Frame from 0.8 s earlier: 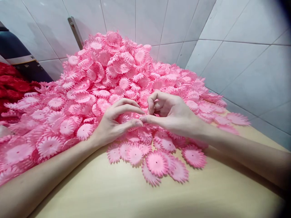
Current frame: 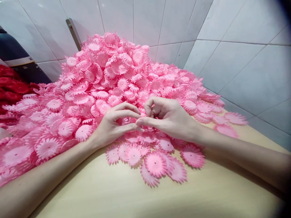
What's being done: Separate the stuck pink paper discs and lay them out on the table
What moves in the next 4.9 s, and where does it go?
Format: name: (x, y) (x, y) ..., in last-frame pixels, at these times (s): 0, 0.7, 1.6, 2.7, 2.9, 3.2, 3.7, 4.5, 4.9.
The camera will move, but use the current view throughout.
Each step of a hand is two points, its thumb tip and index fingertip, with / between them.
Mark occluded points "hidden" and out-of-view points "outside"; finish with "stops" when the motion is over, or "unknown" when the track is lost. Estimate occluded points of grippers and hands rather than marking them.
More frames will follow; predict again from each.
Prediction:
small stack of pink paper discs: (140, 119) (130, 109) (138, 114) (139, 119) (137, 114) (134, 111) (141, 113) (140, 119) (141, 119)
left hand: (141, 127)/(144, 122) (131, 112)/(130, 106) (137, 121)/(140, 110) (141, 123)/(144, 122) (133, 111)/(134, 113) (130, 110)/(126, 104) (137, 119)/(139, 115) (142, 127)/(145, 123) (142, 126)/(144, 124)
right hand: (138, 126)/(148, 119) (145, 132)/(153, 126) (146, 116)/(140, 107) (138, 126)/(144, 119) (139, 126)/(140, 112) (141, 121)/(140, 113) (140, 120)/(144, 109) (136, 128)/(146, 120) (138, 129)/(147, 121)

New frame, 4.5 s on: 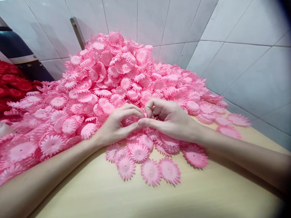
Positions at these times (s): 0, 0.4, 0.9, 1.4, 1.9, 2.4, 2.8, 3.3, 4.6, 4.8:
small stack of pink paper discs: (144, 118) (144, 118) (142, 117) (142, 116) (140, 113) (128, 105) (135, 110) (141, 110) (142, 121) (140, 119)
left hand: (145, 126)/(148, 122) (145, 125)/(147, 123) (144, 121)/(145, 120) (143, 121)/(143, 117) (140, 113)/(140, 114) (127, 102)/(124, 108) (135, 112)/(130, 109) (138, 111)/(137, 109) (143, 127)/(145, 124) (144, 125)/(144, 124)
right hand: (140, 127)/(150, 119) (141, 128)/(150, 120) (141, 123)/(147, 121) (143, 124)/(147, 118) (144, 123)/(145, 116) (152, 119)/(146, 118) (146, 122)/(148, 116) (145, 121)/(147, 112) (142, 124)/(147, 123) (141, 122)/(144, 119)

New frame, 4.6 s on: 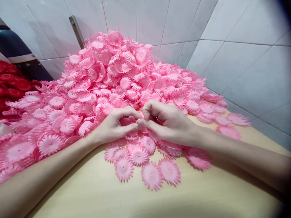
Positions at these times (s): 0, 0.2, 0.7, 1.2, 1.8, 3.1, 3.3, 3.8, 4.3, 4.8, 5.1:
small stack of pink paper discs: (141, 121) (140, 119) (141, 119) (140, 121) (138, 112) (137, 111) (140, 112) (144, 119) (144, 116) stops
left hand: (142, 126)/(144, 124) (144, 124)/(143, 124) (141, 125)/(142, 123) (144, 126)/(143, 125) (137, 113)/(135, 114) (138, 114)/(132, 107) (140, 116)/(137, 111) (145, 128)/(145, 120) (142, 122)/(141, 121) (143, 121)/(142, 120) (141, 119)/(141, 119)
right hand: (141, 124)/(146, 123) (140, 122)/(143, 119) (144, 122)/(144, 117) (141, 121)/(142, 118) (144, 117)/(141, 110) (150, 114)/(148, 115) (148, 113)/(149, 112) (143, 119)/(150, 112) (142, 121)/(143, 115) (145, 115)/(142, 121) (145, 118)/(140, 115)

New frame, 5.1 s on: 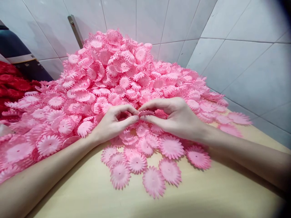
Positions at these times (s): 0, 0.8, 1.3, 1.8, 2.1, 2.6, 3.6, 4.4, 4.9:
small stack of pink paper discs: (143, 114) (143, 118) (142, 120) (140, 122) (141, 114) (139, 112) (139, 111) (141, 110) (128, 102)
left hand: (140, 119)/(140, 119) (144, 129)/(143, 123) (146, 129)/(145, 125) (144, 128)/(147, 125) (142, 117)/(141, 120) (138, 114)/(136, 116) (138, 111)/(136, 115) (139, 112)/(139, 113) (127, 102)/(126, 105)
right hand: (145, 118)/(139, 115) (143, 120)/(146, 114) (141, 121)/(144, 119) (140, 123)/(139, 119) (141, 117)/(140, 108) (140, 122)/(140, 109) (145, 112)/(144, 103) (146, 113)/(143, 108) (167, 85)/(168, 82)

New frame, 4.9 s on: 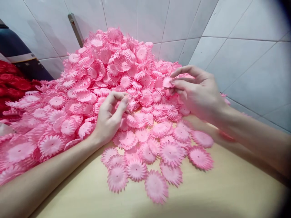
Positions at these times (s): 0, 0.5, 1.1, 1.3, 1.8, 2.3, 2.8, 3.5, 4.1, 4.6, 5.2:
small stack of pink paper discs: (130, 102) (138, 109) (144, 118) (144, 119) (146, 115) (143, 116) (142, 111) (143, 115) (144, 111) (141, 109) (141, 114)
small pink paper disc: (168, 83) (150, 103) hidden hidden hidden hidden hidden hidden hidden hidden hidden
left hand: (128, 101)/(127, 104) (139, 111)/(132, 107) (148, 126)/(146, 121) (147, 124)/(146, 121) (147, 123)/(144, 117) (146, 124)/(145, 125) (140, 113)/(142, 116) (141, 113)/(140, 118) (143, 113)/(144, 116) (141, 111)/(141, 112) (140, 113)/(139, 116)
right hand: (168, 85)/(169, 81) (151, 109)/(154, 104) (143, 118)/(151, 112) (143, 120)/(146, 114) (146, 119)/(151, 111) (142, 121)/(148, 115) (145, 118)/(145, 109) (148, 122)/(150, 113) (144, 117)/(143, 110) (145, 117)/(146, 107) (148, 120)/(143, 113)

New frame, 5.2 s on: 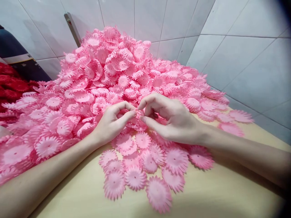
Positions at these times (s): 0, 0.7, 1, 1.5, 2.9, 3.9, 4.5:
small stack of pink paper discs: (139, 114) (132, 114) (135, 112) (141, 109) (142, 117) (131, 108) (140, 112)
left hand: (138, 112)/(137, 115) (130, 111)/(129, 118) (137, 114)/(127, 117) (139, 111)/(139, 112) (145, 125)/(147, 122) (130, 106)/(123, 105) (139, 116)/(137, 113)
right hand: (146, 120)/(140, 112) (166, 93)/(160, 91) (150, 106)/(156, 107) (146, 115)/(153, 116) (139, 122)/(148, 116) (148, 123)/(144, 119) (142, 119)/(143, 104)

